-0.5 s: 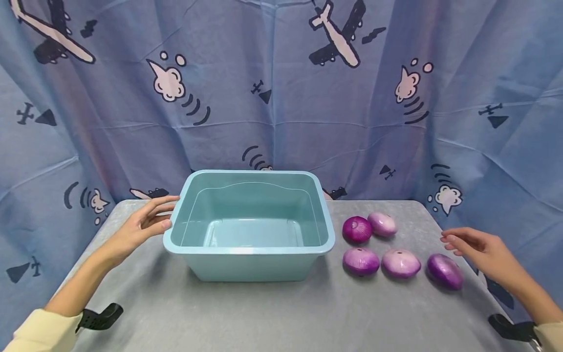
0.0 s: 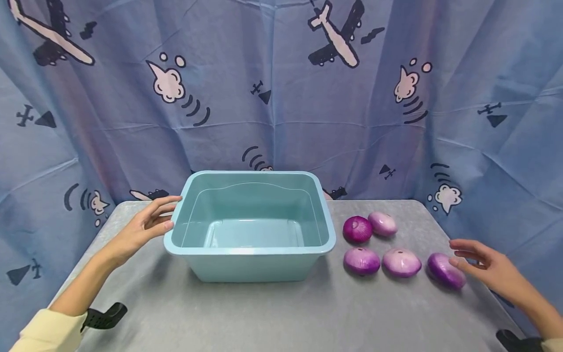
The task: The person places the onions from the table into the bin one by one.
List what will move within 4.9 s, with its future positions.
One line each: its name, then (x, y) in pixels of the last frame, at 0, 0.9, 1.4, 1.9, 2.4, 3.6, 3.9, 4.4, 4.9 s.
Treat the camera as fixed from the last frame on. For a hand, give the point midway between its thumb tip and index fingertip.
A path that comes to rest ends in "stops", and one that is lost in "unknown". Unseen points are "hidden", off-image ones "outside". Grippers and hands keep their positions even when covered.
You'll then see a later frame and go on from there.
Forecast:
dark purple onion: (446, 271) (445, 268) (450, 258) (451, 238) (422, 219) (353, 189) (339, 190) (320, 193) (284, 225)
right hand: (457, 251) (445, 261) (449, 252) (452, 231) (427, 213) (360, 184) (345, 185) (325, 189) (326, 192)

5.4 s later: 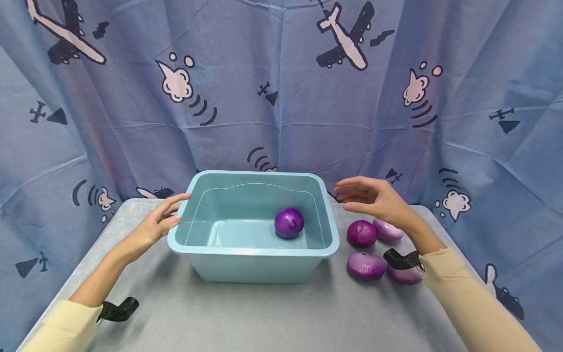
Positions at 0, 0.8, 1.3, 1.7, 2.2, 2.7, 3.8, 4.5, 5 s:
large pale pink-purple onion: (406, 270) (406, 270) (406, 270) (406, 270) (406, 270) (407, 267) (420, 241) (395, 217) (374, 203)
right hand: (351, 197) (391, 216) (415, 231) (422, 248) (417, 262) (414, 262) (429, 239) (407, 216) (387, 203)

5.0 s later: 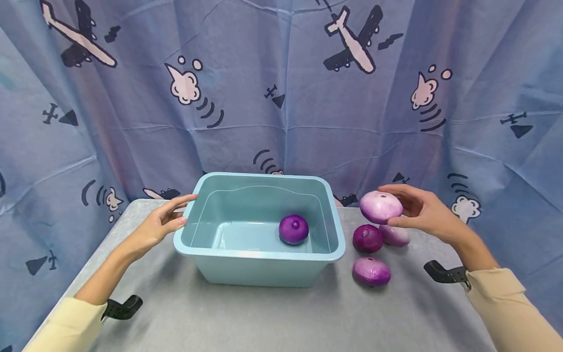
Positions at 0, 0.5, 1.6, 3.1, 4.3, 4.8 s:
large pale pink-purple onion: (381, 207) (365, 198) (324, 199) (281, 251) stops
right hand: (394, 207) (378, 198) (337, 198) (389, 211) (417, 226) (415, 230)

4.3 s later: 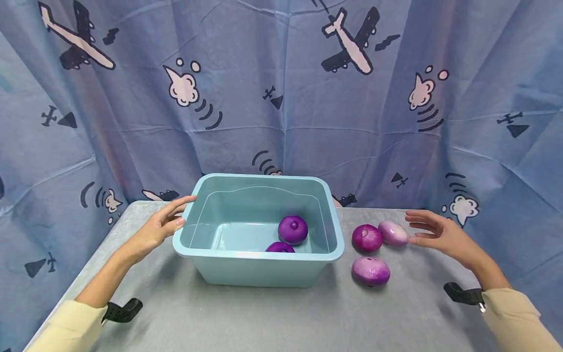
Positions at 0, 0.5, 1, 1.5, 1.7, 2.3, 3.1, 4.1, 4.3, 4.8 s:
small pale lilac onion: (393, 233) (393, 233) (393, 233) (394, 233) (396, 232) (408, 231) (406, 228) (384, 213) (382, 209) (368, 200)
right hand: (415, 226) (414, 230) (400, 231) (400, 230) (401, 229) (415, 229) (414, 226) (395, 212) (393, 208) (381, 199)

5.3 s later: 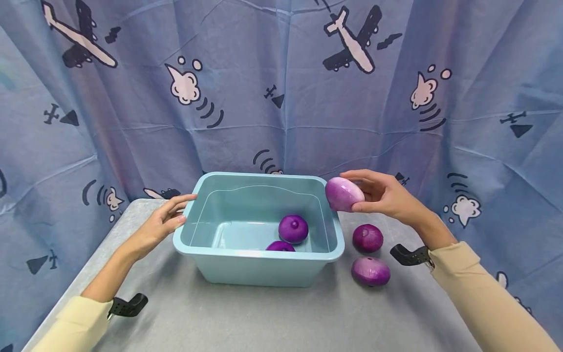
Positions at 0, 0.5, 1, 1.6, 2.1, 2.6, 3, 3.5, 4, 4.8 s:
small pale lilac onion: (345, 195) (328, 198) (275, 242) stops
right hand: (357, 193) (339, 196) (336, 196) (361, 206) (381, 218) (398, 230) (403, 237) (404, 247) (398, 260) (378, 267)

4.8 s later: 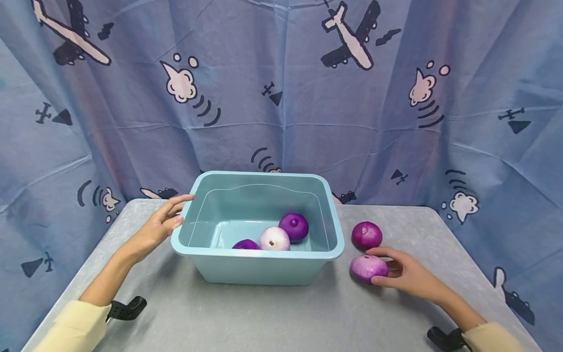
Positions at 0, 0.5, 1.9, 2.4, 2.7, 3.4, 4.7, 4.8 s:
flat pinkish-purple onion: (369, 269) (367, 269) (391, 225) (385, 213) (380, 209) (356, 201) (287, 249) (287, 249)
right hand: (378, 265) (376, 264) (404, 224) (398, 213) (392, 209) (369, 200) (340, 202) (344, 203)

